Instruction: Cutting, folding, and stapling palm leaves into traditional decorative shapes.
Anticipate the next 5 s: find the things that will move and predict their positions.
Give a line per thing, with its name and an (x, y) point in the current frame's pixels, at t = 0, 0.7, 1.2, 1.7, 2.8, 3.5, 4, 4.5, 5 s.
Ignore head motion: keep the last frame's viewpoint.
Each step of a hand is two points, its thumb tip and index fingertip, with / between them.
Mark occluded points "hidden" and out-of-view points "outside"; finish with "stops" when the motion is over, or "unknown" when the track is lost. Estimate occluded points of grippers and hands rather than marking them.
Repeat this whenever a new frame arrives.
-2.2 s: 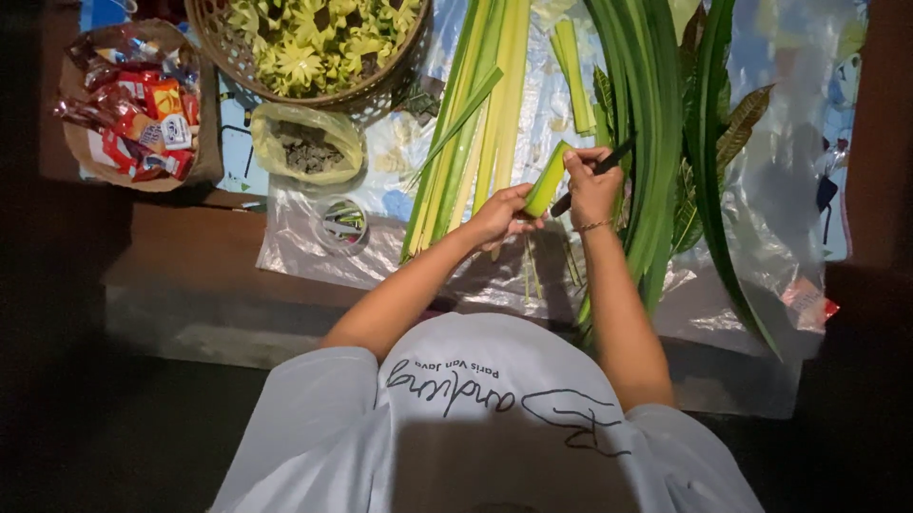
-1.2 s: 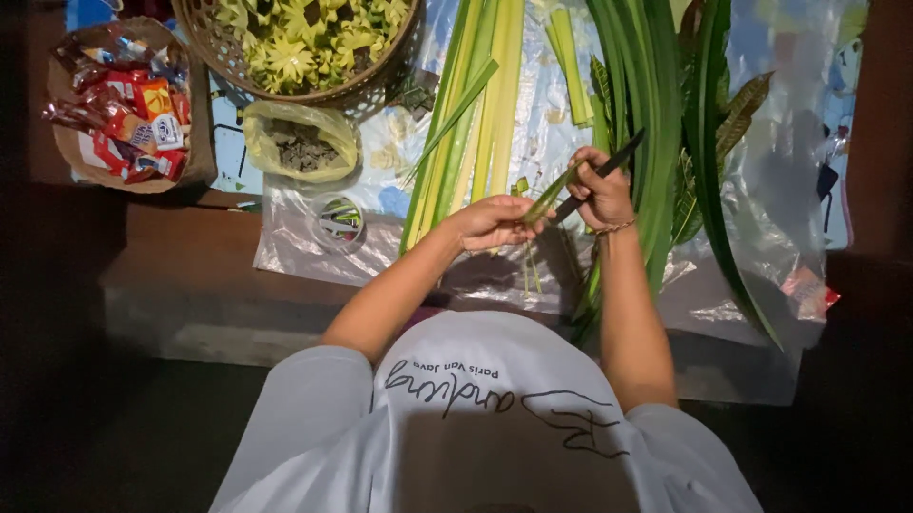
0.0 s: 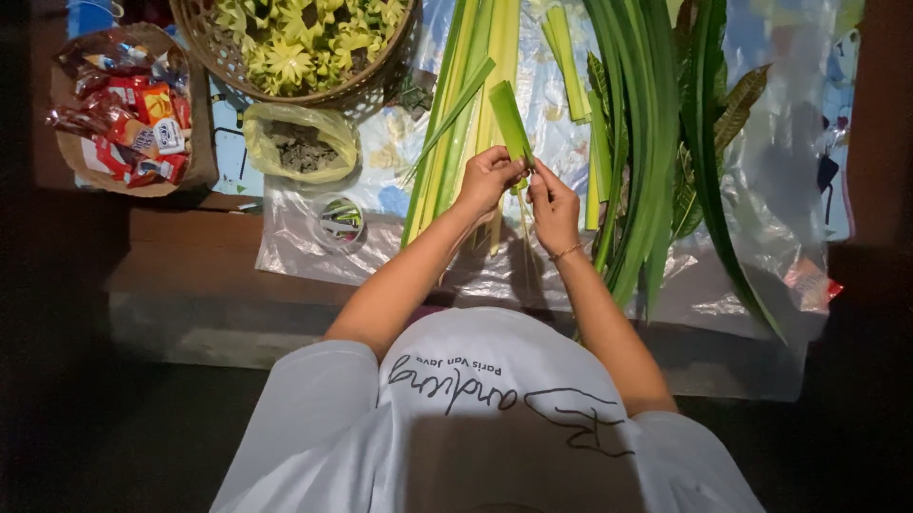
black knife: (532, 171) (533, 169) (555, 173) (574, 177) hidden (532, 189) (553, 200) (622, 212) (570, 189)
short light green palm leaf piece: (511, 128) (514, 134) (521, 183) (533, 186) (522, 169) (527, 174) (523, 170) (522, 177) (528, 162)
left hand: (523, 161)/(524, 159) (517, 166)/(518, 168) (509, 217)/(501, 217) (515, 216)/(512, 212) (500, 179)/(506, 176) (504, 181)/(510, 175) (503, 181)/(503, 177) (498, 184)/(500, 181) (508, 205)/(526, 183)
right hand: (533, 176)/(533, 157) (534, 178)/(533, 156) (590, 182)/(590, 180) (548, 171)/(547, 174) (563, 169)/(573, 155) (534, 196)/(523, 181) (526, 194)/(521, 178) (593, 176)/(596, 187) (553, 178)/(541, 182)

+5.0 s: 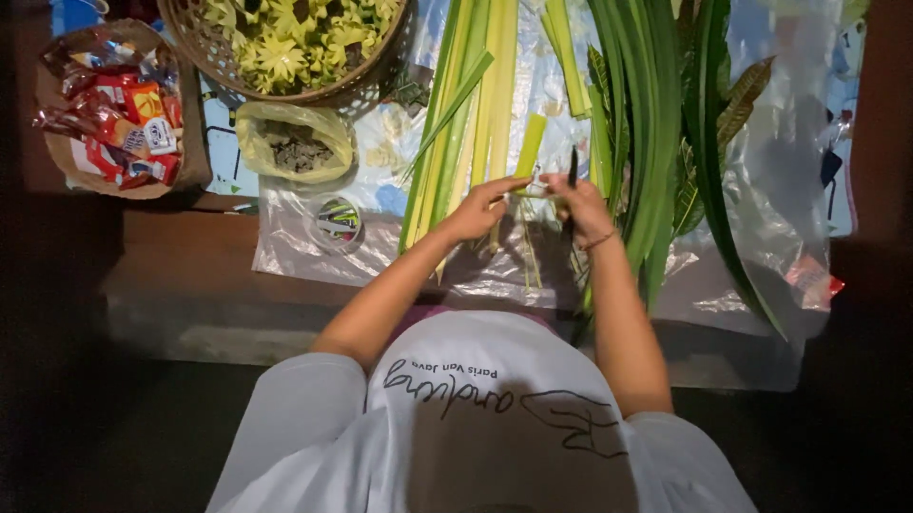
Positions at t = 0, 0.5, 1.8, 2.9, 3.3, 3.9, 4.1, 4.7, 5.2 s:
black knife: (571, 188) (559, 181) (595, 52) (609, 66) (606, 63) (589, 52) (588, 50) (551, 75) (591, 96)
short light green palm leaf piece: (528, 160) (530, 179) (584, 30) (595, 43) (591, 46) (588, 20) hidden hidden hidden
stack of short cut palm leaf pieces: (568, 58) (568, 58) (580, 31) (590, 36) (584, 40) (585, 23) (586, 20) (569, 55) (569, 55)
tapered green palm leaf tip: (451, 111) (451, 111) (451, 111) (451, 111) (451, 111) (451, 111) (471, 103) (508, 100) (525, 101)
left hand: (507, 204)/(526, 181) (509, 184)/(526, 162) (557, 81)/(561, 74) (575, 64)/(564, 68) (567, 67)/(562, 62) (556, 68)/(553, 36) (510, 71)/(493, 39) (501, 99)/(499, 99) (519, 97)/(521, 91)
right hand: (553, 176)/(541, 180) (533, 187)/(537, 183) (571, 60)/(587, 60) (579, 65)/(580, 60) (580, 64)/(591, 48) (567, 64)/(599, 30) (567, 57)/(595, 31) (524, 64)/(529, 68) (558, 89)/(567, 74)

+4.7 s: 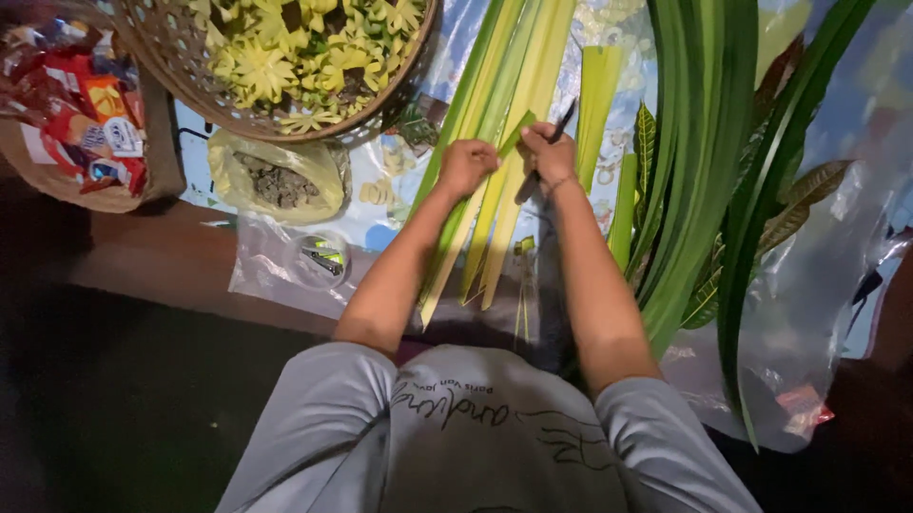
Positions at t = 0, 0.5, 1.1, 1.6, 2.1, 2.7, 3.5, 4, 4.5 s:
black knife: (549, 147) (588, 207) (549, 277) (548, 308) (554, 333) (555, 315) (602, 274) (542, 289) (472, 270)
tapered green palm leaf tip: (502, 148) (516, 190) (500, 171) (517, 201) (509, 227) (506, 212) (556, 241) (486, 257) (435, 244)
left hand: (493, 159)/(491, 159) (510, 184)/(513, 176) (515, 199)/(535, 187) (519, 205)/(529, 207) (509, 209)/(523, 202) (512, 203)/(523, 193) (509, 240)/(521, 227) (466, 210)/(472, 203) (437, 231)/(437, 218)
right hand: (522, 131)/(527, 135) (553, 193)/(565, 179) (533, 246)/(546, 248) (494, 303)/(503, 282) (518, 310)/(524, 306) (519, 305)/(523, 292) (572, 239)/(580, 232) (524, 264)/(516, 262) (442, 277)/(442, 273)

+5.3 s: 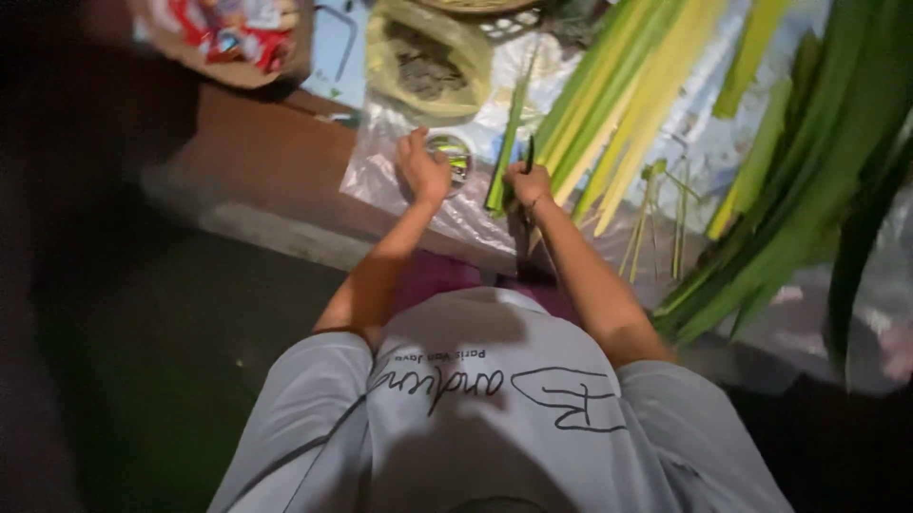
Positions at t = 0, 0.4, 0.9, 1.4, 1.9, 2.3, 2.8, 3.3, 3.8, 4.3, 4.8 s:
black knife: (529, 168) (626, 201) (594, 185) (597, 173) (583, 164) (589, 183) (607, 190) (589, 191) (663, 189) (644, 172) (668, 181)
tapered green palm leaf tip: (511, 131) (627, 174) (611, 231) stops
long yellow-green palm leaf: hidden (598, 124) (598, 124) (611, 110) (616, 112) (619, 111) (610, 116) (603, 93) (506, 81) (408, 229) (498, 241)
bunch of long yellow and green palm leaves: (628, 97) (580, 102) (565, 121) (569, 122) (588, 119) (594, 118) (614, 128) (613, 167) stops
left hand: (442, 151)/(428, 128) (519, 149)/(526, 123) (525, 157)/(505, 116) (511, 155)/(512, 151) (527, 154)/(512, 130) (529, 153)/(531, 156) (537, 163)/(541, 157) (573, 162)/(583, 161) (586, 153)/(594, 153) (625, 211)/(638, 189) (602, 176)/(614, 176)
right hand: (511, 168)/(508, 173) (612, 197)/(615, 197) (584, 179)/(588, 176) (579, 170)/(595, 164) (564, 167)/(568, 169) (573, 175)/(577, 176) (580, 178)/(577, 182) (568, 179)/(576, 180) (628, 185)/(629, 185) (629, 183)/(633, 165) (632, 166)/(636, 160)

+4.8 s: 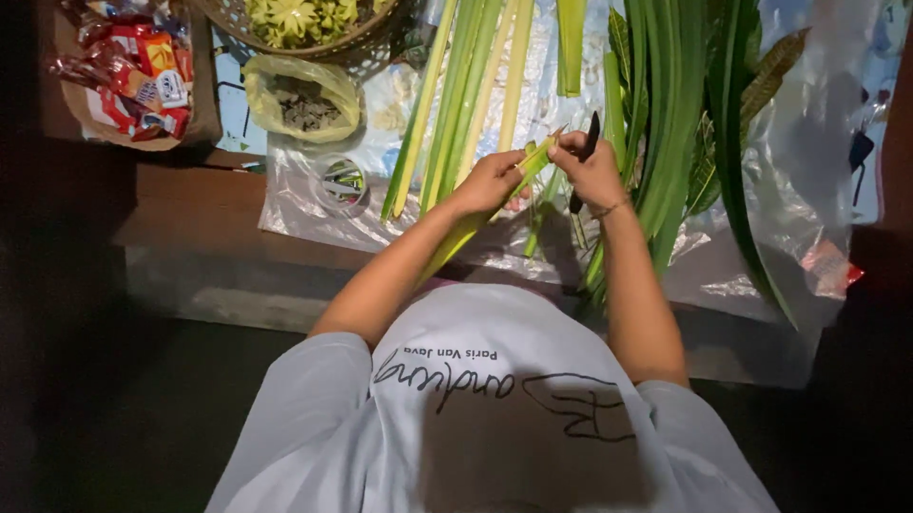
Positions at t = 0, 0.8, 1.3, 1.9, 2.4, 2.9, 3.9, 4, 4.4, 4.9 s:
black knife: (585, 160) (546, 170) (541, 176) (546, 180) (573, 161) (604, 163) (604, 188) (602, 176) (595, 154) (600, 140)
long yellow-green palm leaf: (448, 248) (444, 251) (422, 278) (436, 248) (426, 258) (409, 270) (444, 249) (446, 249) (464, 244) (474, 240)
left hand: (525, 166)/(537, 165) (529, 163)/(534, 176) (526, 178)/(533, 196) (529, 174)/(527, 193) (489, 203)/(491, 218) (454, 179)/(464, 189) (485, 168)/(497, 175) (492, 164)/(500, 176) (510, 166)/(520, 172) (522, 175)/(535, 172)
right hand: (549, 152)/(553, 148) (545, 164)/(545, 186) (542, 176)/(537, 193) (541, 178)/(535, 190) (558, 162)/(551, 164) (579, 166)/(586, 167) (591, 199)/(600, 192) (586, 194)/(602, 177) (555, 147)/(550, 150) (559, 121)/(574, 131)

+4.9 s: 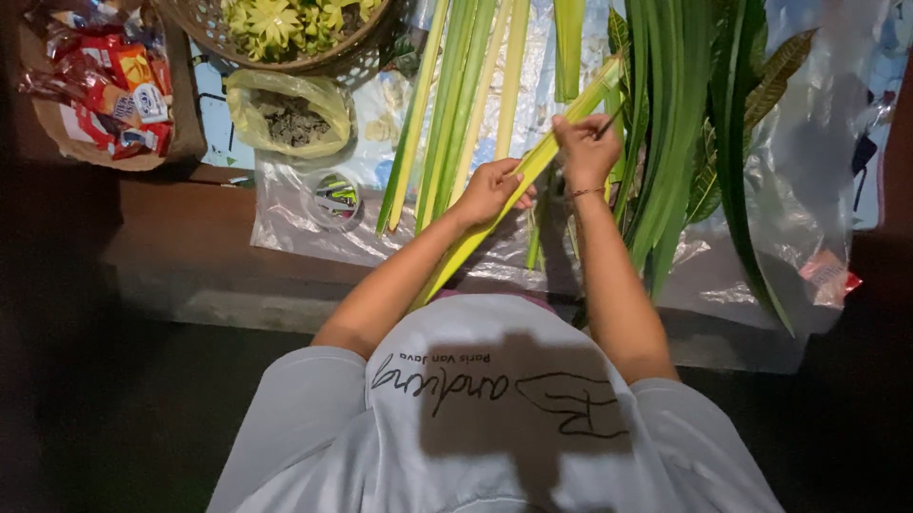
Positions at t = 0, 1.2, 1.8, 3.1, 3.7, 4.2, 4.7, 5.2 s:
black knife: (599, 137) (638, 123) (627, 131) (539, 214) (561, 200) (563, 178) (563, 184) (578, 153)
long yellow-green palm leaf: (474, 238) (476, 229) (474, 222) (481, 217) (473, 242) (449, 257) (447, 251) (478, 227)
left hand: (522, 173)/(534, 169) (499, 200)/(515, 197) (491, 187)/(503, 178) (504, 185)/(520, 181) (499, 178)/(512, 194) (505, 182)/(504, 199) (504, 185)/(498, 194) (536, 153)/(536, 152)
right hand: (558, 118)/(573, 128) (618, 89)/(624, 98) (600, 115)/(596, 120) (520, 187)/(514, 209) (533, 183)/(507, 155) (530, 180)/(537, 163) (530, 181)/(537, 171) (545, 137)/(554, 139)

